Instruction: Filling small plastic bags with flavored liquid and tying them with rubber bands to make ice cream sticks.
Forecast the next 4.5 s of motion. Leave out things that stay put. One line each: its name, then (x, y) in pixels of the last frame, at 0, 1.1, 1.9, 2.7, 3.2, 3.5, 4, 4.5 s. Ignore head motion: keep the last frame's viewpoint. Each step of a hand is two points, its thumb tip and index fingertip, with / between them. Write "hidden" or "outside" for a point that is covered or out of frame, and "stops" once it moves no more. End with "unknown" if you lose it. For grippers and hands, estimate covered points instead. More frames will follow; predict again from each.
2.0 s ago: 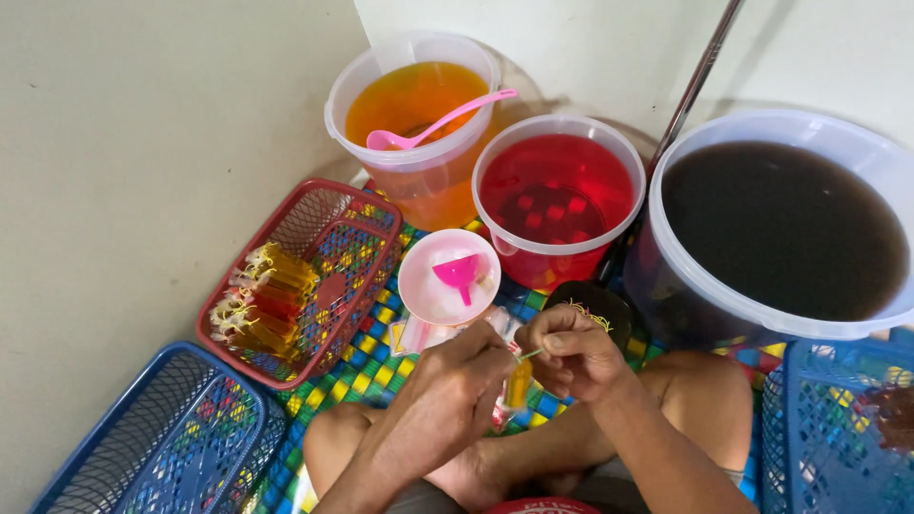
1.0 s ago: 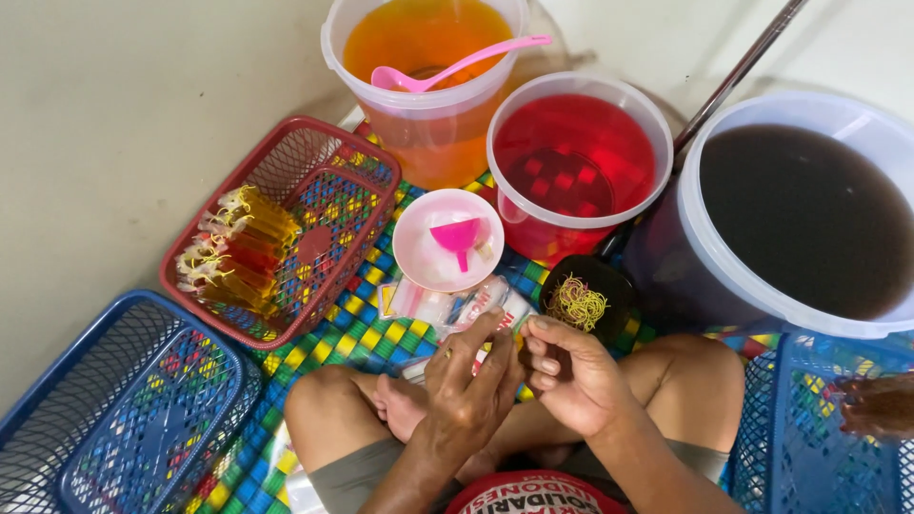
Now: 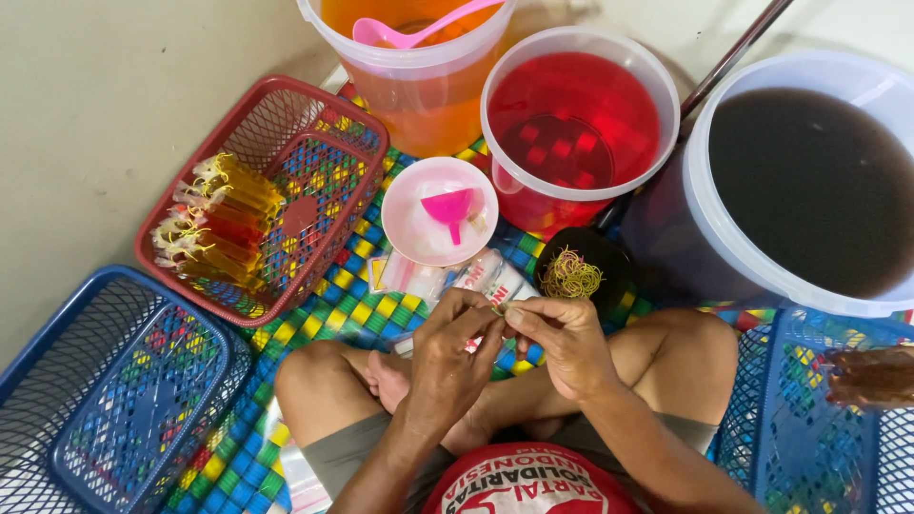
small plastic bag of yellow liquid: (500, 320) (494, 334) (501, 331) (489, 349) (505, 351) (514, 337) (506, 343) (462, 327)
left hand: (502, 326)/(502, 320) (492, 335)/(491, 343) (496, 327)/(498, 331) (492, 352)/(495, 346) (492, 349)/(494, 343) (501, 345)/(505, 328) (499, 343)/(503, 334) (466, 317)/(466, 306)
right hand: (514, 320)/(504, 312) (499, 328)/(490, 328) (504, 320)/(502, 323) (508, 348)/(503, 335) (513, 353)/(507, 350) (524, 331)/(515, 320) (516, 334)/(510, 332) (500, 356)/(498, 358)

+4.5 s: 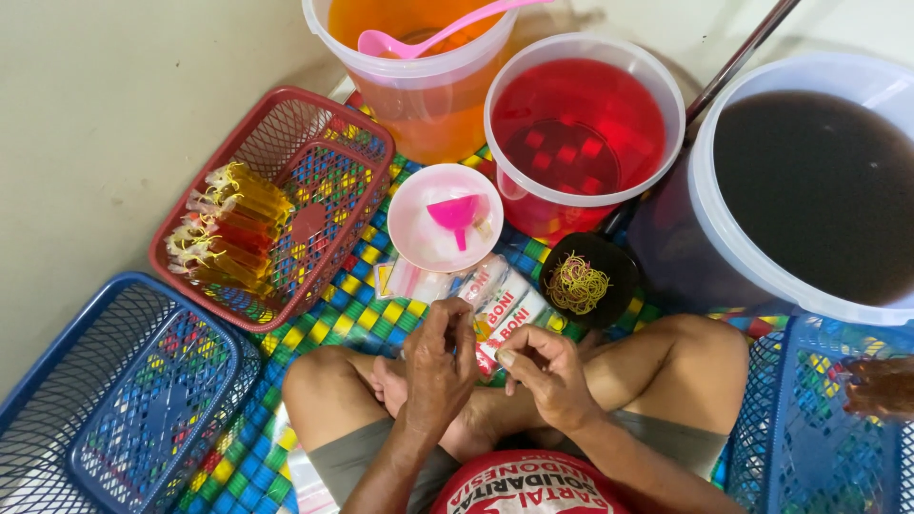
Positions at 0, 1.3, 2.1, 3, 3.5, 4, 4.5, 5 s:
small plastic bag of yellow liquid: (466, 331) (427, 324) (482, 349) (322, 164) (237, 222) (258, 192) stops
left hand: (470, 321)/(469, 311) (445, 313)/(446, 309) (474, 364)/(481, 340) (364, 265)/(364, 259) (407, 281)/(410, 269) (423, 269)/(420, 267) (420, 261)/(421, 252) (434, 239)/(433, 237)
right hand: (505, 360)/(503, 362) (473, 430)/(472, 432) (499, 340)/(492, 335) (297, 177)/(303, 168) (222, 233)/(228, 227) (318, 214)/(315, 207) (524, 330)/(523, 326) (516, 340)/(514, 337)

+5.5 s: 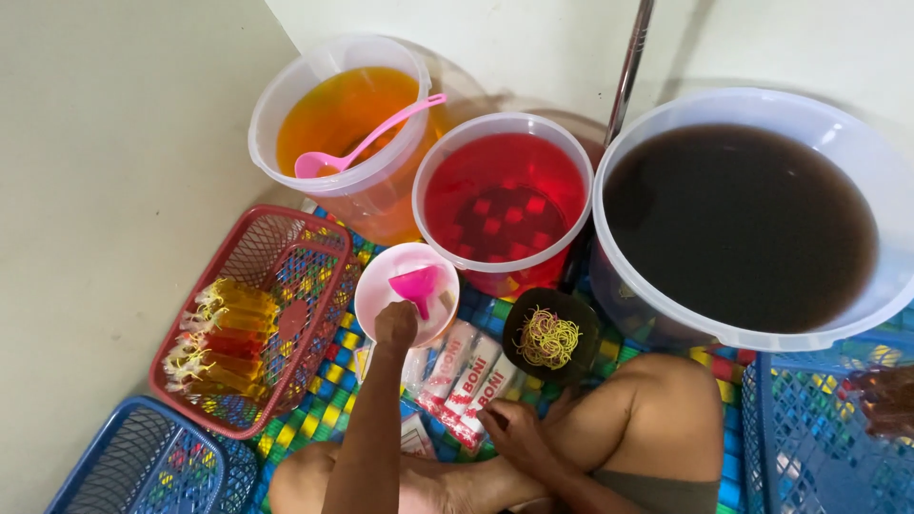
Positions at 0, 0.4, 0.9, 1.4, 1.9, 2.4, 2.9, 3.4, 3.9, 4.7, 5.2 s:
empty clear plastic bag: hidden (409, 312) (391, 336) (444, 438) (446, 459) (414, 416) (363, 430) (291, 424) (302, 403) (388, 406) (391, 416)
empty clear plastic bag: hidden hidden hidden (454, 407) (453, 421) (460, 424) (429, 369) (382, 290) (390, 298) stops
left hand: (411, 311)/(410, 315) (400, 309)/(400, 312) (384, 366)/(387, 364) (449, 500)/(448, 490) (459, 513)/(451, 485) (414, 426)/(415, 411) (348, 426)/(349, 427) (293, 426)/(283, 415) (318, 400)/(311, 395) (384, 408)/(380, 404) (393, 425)/(388, 418)
right hand: (482, 418)/(486, 420) (482, 417)/(481, 415) (467, 356)/(450, 364) (436, 380)/(427, 374) (440, 373)/(427, 384) (444, 367)/(434, 379) (418, 321)/(413, 332) (376, 289)/(372, 265) (408, 295)/(407, 273) (399, 402)/(404, 400) (403, 409)/(405, 411)

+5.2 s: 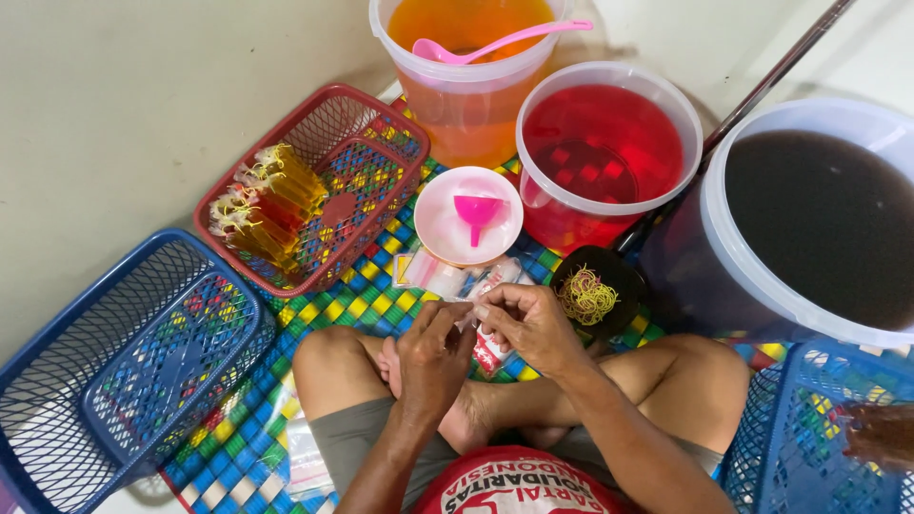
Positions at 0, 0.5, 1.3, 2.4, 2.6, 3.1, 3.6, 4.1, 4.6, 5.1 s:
pink funnel: (477, 213) (477, 213) (477, 213) (463, 217) (461, 201) (487, 223) (499, 250) (502, 245) (502, 260) (512, 254)
empty clear plastic bag: (470, 313) (470, 327) (292, 197) (445, 322) (416, 306) (426, 270) (444, 279) (445, 274) (443, 278) (454, 278)
left hand: (474, 320)/(475, 310) (464, 328)/(471, 325) (294, 195)/(296, 190) (454, 325)/(457, 323) (425, 297)/(429, 299) (424, 262)/(432, 265) (439, 260)/(449, 266) (448, 265)/(455, 269) (440, 264)/(449, 271) (459, 285)/(463, 266)
right hand: (480, 311)/(477, 314) (477, 334)/(481, 337) (574, 270)/(574, 259) (470, 218)/(477, 201) (465, 214)/(472, 210) (501, 266)/(511, 250) (512, 298)/(518, 281) (508, 298)/(516, 281) (509, 309)/(518, 294) (517, 303)/(531, 291)

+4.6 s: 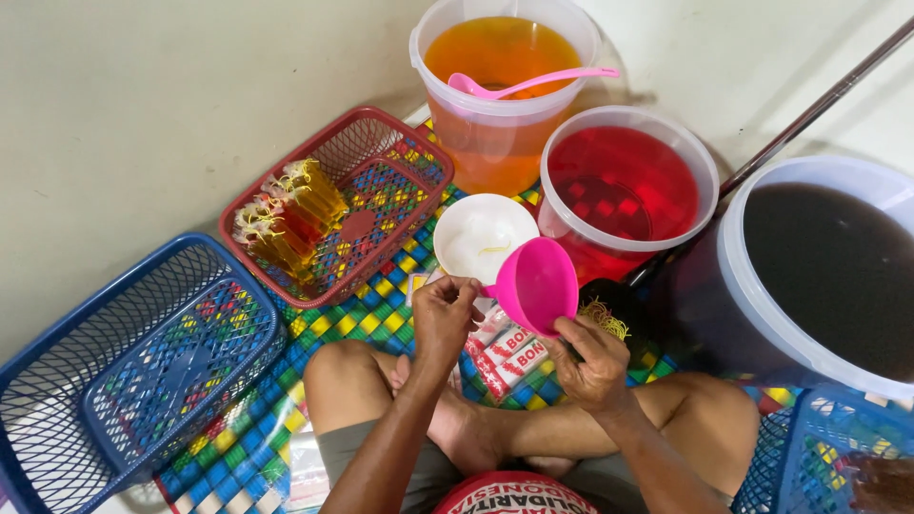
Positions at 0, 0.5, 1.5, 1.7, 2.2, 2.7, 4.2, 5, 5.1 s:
pink funnel: (534, 286) (546, 280) (554, 278) (553, 281) (554, 282) (561, 273) (561, 286) (552, 302) (550, 298)
left hand: (472, 286)/(480, 293) (490, 307)/(495, 289) (498, 308)/(503, 284) (499, 307)/(494, 288) (508, 307)/(508, 288) (504, 312)/(500, 282) (487, 319)/(481, 285) (483, 327)/(485, 289) (487, 328)/(486, 291)
right hand: (542, 333)/(552, 319) (550, 328)/(563, 317) (568, 323)/(566, 316) (564, 326)/(564, 319) (557, 329)/(562, 322) (578, 314)/(571, 311) (564, 341)/(574, 329) (549, 358)/(564, 345) (558, 354)/(565, 340)

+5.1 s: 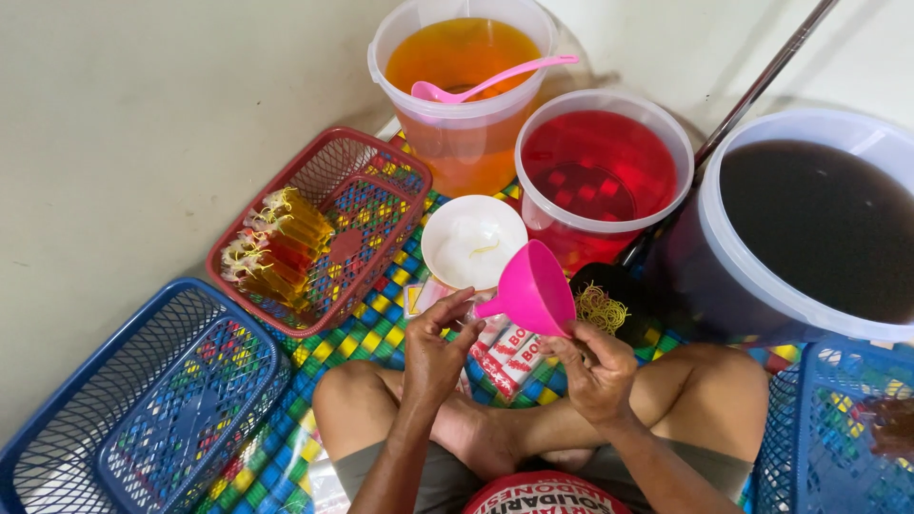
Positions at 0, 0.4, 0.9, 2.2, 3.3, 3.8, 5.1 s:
pink funnel: (530, 291) (526, 292) (522, 300) (492, 310) (402, 276) (423, 267) (435, 96)
pink ladle: (483, 86) (483, 86) (483, 86) (483, 86) (486, 91) (473, 79) outside
empty clear plastic bag: (466, 317) (463, 321) (464, 331) (462, 356) (393, 324) (410, 314) (429, 146)
left hand: (479, 327)/(473, 291) (488, 327)/(476, 302) (491, 334)/(484, 309) (477, 350)/(474, 336) (425, 312)/(414, 301) (440, 302)/(431, 292) (459, 144)/(449, 134)
right hand: (551, 344)/(556, 329) (549, 343)/(553, 323) (538, 350)/(543, 337) (521, 356)/(520, 326) (551, 66)/(553, 67) (530, 54)/(525, 64) outside

